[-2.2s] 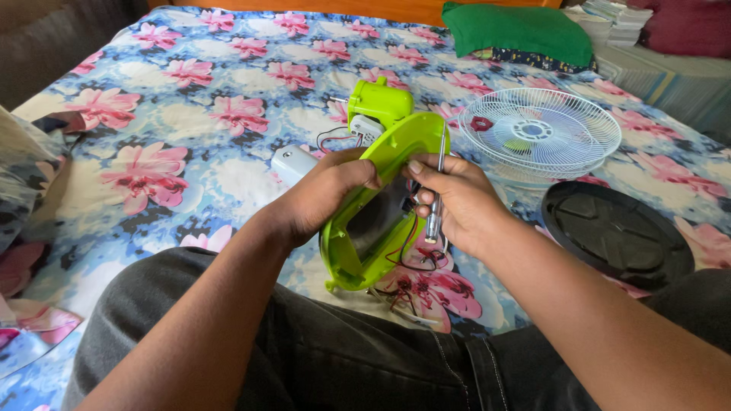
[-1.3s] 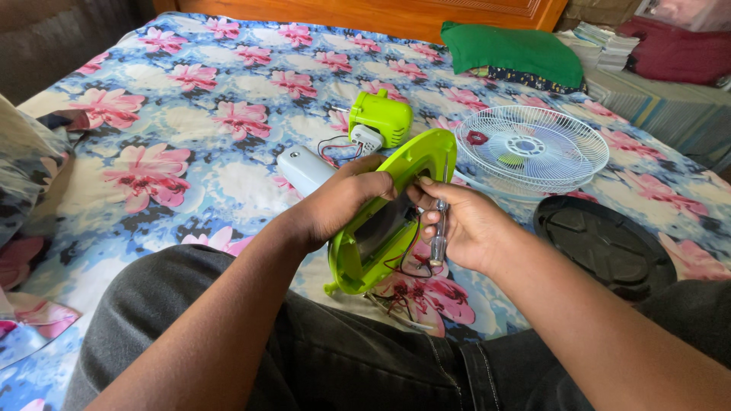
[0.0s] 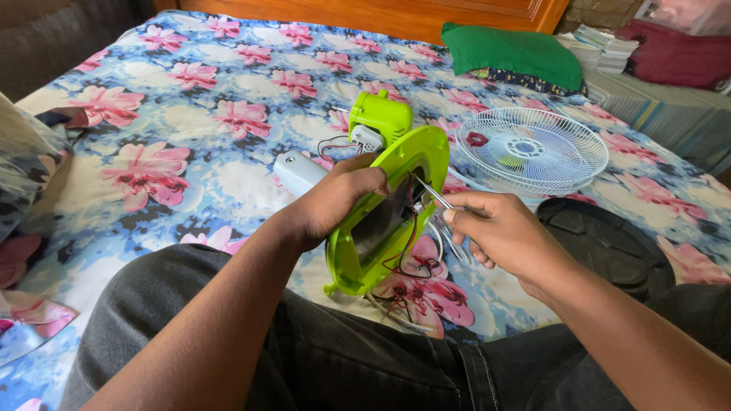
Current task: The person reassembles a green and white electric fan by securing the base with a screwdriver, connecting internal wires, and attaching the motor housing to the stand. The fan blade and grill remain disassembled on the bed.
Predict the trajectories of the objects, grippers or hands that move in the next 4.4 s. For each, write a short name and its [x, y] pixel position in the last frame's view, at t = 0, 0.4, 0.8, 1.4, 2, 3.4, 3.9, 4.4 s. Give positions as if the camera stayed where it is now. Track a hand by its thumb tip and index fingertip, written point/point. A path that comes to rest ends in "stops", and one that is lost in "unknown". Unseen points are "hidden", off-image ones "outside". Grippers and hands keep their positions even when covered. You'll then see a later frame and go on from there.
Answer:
green fan base with white stand: [388, 211] [389, 212] [389, 213] [392, 214] [394, 216] [404, 221] stops
screwdriver: [455, 212] [459, 214] [464, 222] [459, 212] [472, 228] [474, 235] [462, 220] [486, 254]
left hand: [382, 184]/[400, 179] [384, 187]/[401, 182] [384, 189]/[401, 181] [388, 190]/[406, 180] [390, 196]/[408, 192] [398, 211]/[419, 199] stops
right hand: [449, 220]/[440, 207] [458, 210]/[445, 207] [458, 210]/[446, 224] [450, 211]/[444, 215] [457, 205]/[449, 216] [456, 219]/[455, 238] [459, 204]/[459, 226] [453, 212]/[456, 234]

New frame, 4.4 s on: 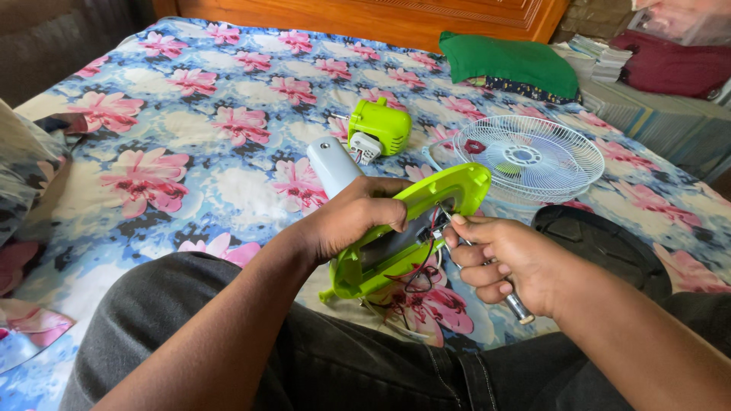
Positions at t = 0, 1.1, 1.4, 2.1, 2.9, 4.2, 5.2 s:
green fan base with white stand: [408, 233] [362, 211] [355, 178] [391, 147] [395, 210] [365, 201] [391, 213]
screwdriver: [485, 264] [472, 265] [457, 277] [464, 252] [490, 195] [425, 261] [439, 210]
left hand: [398, 222]/[422, 207] [335, 175]/[355, 181] [313, 150]/[338, 157] [313, 160]/[343, 134] [356, 165]/[342, 142] [341, 177]/[335, 175] [386, 192]/[382, 188]
right hand: [452, 221]/[455, 243] [457, 237]/[456, 245] [434, 253]/[426, 261] [459, 207]/[462, 210] [464, 208]/[453, 199] [420, 273]/[420, 272] [406, 201]/[404, 194]

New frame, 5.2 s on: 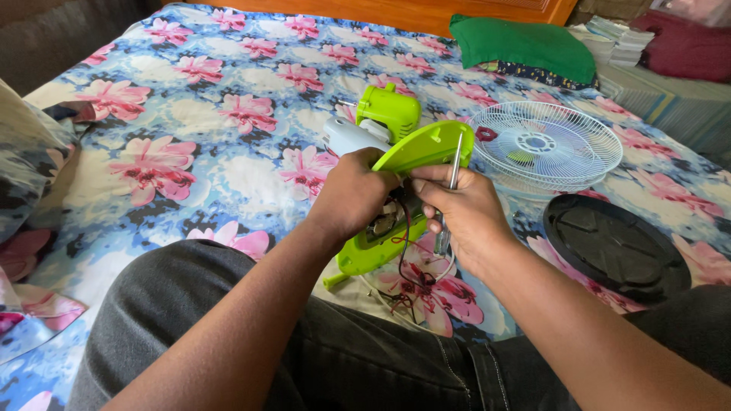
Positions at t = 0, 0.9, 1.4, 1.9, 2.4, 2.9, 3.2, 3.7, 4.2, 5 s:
green fan base with white stand: [400, 200] [404, 199] [401, 196] [402, 195] [401, 196] [403, 197] [408, 198] [408, 199] [410, 199] [418, 199]
screwdriver: [450, 196] [444, 210] [467, 232] [440, 214] [446, 228] [451, 226] [459, 225] [454, 229] [448, 216] [463, 239]
left hand: [395, 177]/[391, 174] [403, 180]/[391, 177] [393, 177]/[378, 163] [395, 175]/[378, 164] [397, 176]/[380, 166] [399, 178]/[381, 169] [403, 178]/[388, 168] [404, 179]/[390, 167] [407, 179]/[395, 169] [415, 184]/[405, 171]
right hand: [416, 187]/[414, 179] [418, 188]/[421, 190] [445, 208]/[435, 194] [434, 215]/[421, 205] [434, 212]/[429, 220] [444, 205]/[428, 223] [449, 200]/[425, 211] [447, 202]/[429, 216] [444, 219]/[439, 224] [440, 202]/[433, 217]

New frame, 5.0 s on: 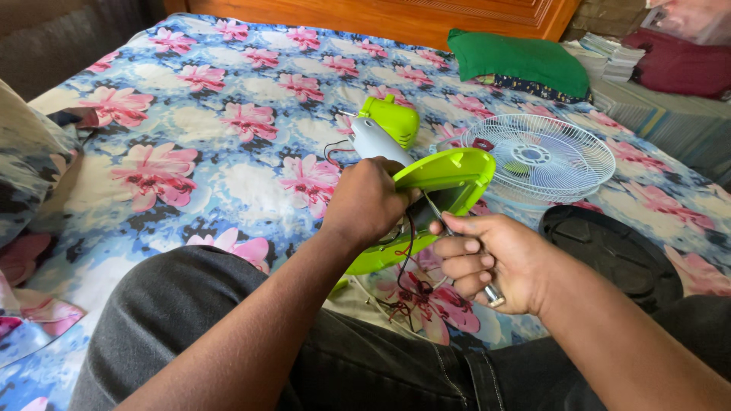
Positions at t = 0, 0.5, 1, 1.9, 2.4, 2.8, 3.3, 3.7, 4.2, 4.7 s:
green fan base with white stand: [418, 209] [416, 209] [420, 213] [369, 200] [369, 207] [369, 213] [384, 215] [385, 219] [404, 223] [406, 223]
screwdriver: [463, 249] [459, 247] [466, 256] [431, 258] [442, 240] [461, 247] [496, 210] [515, 193] [470, 206] [472, 210]
left hand: [415, 195]/[406, 182] [411, 194]/[402, 182] [416, 199]/[406, 186] [347, 175]/[340, 168] [340, 139]/[350, 174] [338, 149]/[355, 173] [357, 159]/[390, 168] [372, 157]/[383, 169] [410, 188]/[416, 179] [416, 193]/[421, 189]
right hand: [440, 213]/[433, 227] [442, 209]/[434, 213] [441, 203]/[437, 215] [422, 275]/[424, 266] [430, 251]/[431, 248] [441, 232]/[437, 228] [484, 184]/[483, 179] [498, 166]/[500, 159] [450, 185]/[447, 178] [453, 191]/[451, 183]

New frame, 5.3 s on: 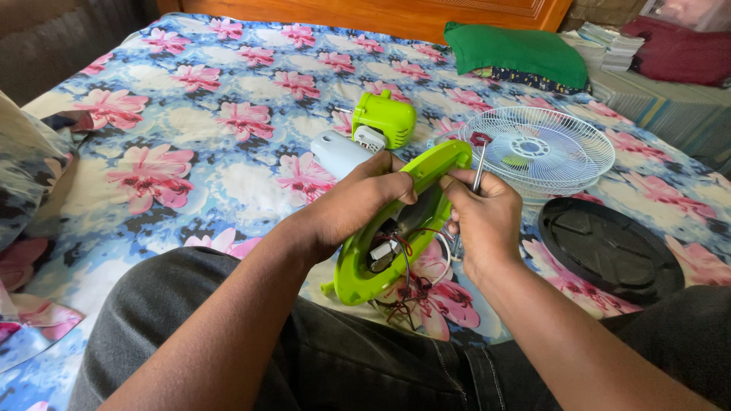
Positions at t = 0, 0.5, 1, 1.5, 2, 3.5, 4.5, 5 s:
screwdriver: [471, 201] [468, 204] [466, 204] [467, 214] [477, 225] [482, 225] [470, 208] [484, 232]
left hand: [410, 193]/[409, 189] [411, 192]/[410, 191] [413, 194]/[413, 190] [404, 191]/[407, 184] [394, 185]/[401, 181] [398, 191]/[404, 184] [389, 194]/[399, 185] [390, 200]/[402, 190]
right hand: [443, 182]/[446, 178] [443, 184]/[445, 178] [444, 181]/[441, 179] [458, 182]/[450, 187] [463, 215]/[455, 204] [470, 210]/[458, 211] [462, 213]/[461, 222] [472, 217]/[459, 224]

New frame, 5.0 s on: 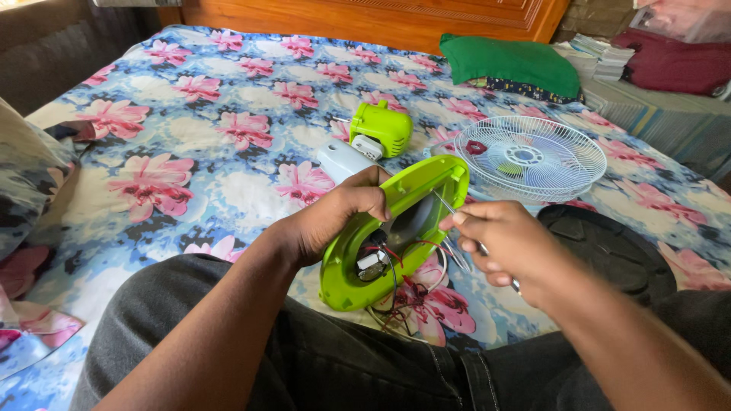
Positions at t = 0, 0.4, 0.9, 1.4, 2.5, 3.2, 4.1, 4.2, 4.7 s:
green fan base with white stand: [394, 233] [396, 232] [389, 232] [360, 230] [340, 207] [358, 209] [373, 223] [372, 224] [378, 232]
screwdriver: [475, 240] [474, 239] [459, 249] [421, 264] [370, 314] [467, 257] [466, 249] [465, 249] [466, 229]
left hand: [383, 209]/[395, 199] [384, 201]/[392, 197] [383, 198]/[391, 189] [340, 173]/[352, 171] [322, 167]/[321, 158] [350, 179]/[367, 130] [400, 149]/[372, 133] [395, 152]/[384, 124] [429, 163]/[409, 154]
right hand: [464, 225]/[451, 231] [459, 217]/[447, 232] [442, 227]/[437, 243] [416, 280]/[412, 281] [377, 329]/[370, 317] [444, 255]/[445, 261] [445, 240]/[442, 240] [445, 240]/[442, 238] [448, 219]/[444, 219]

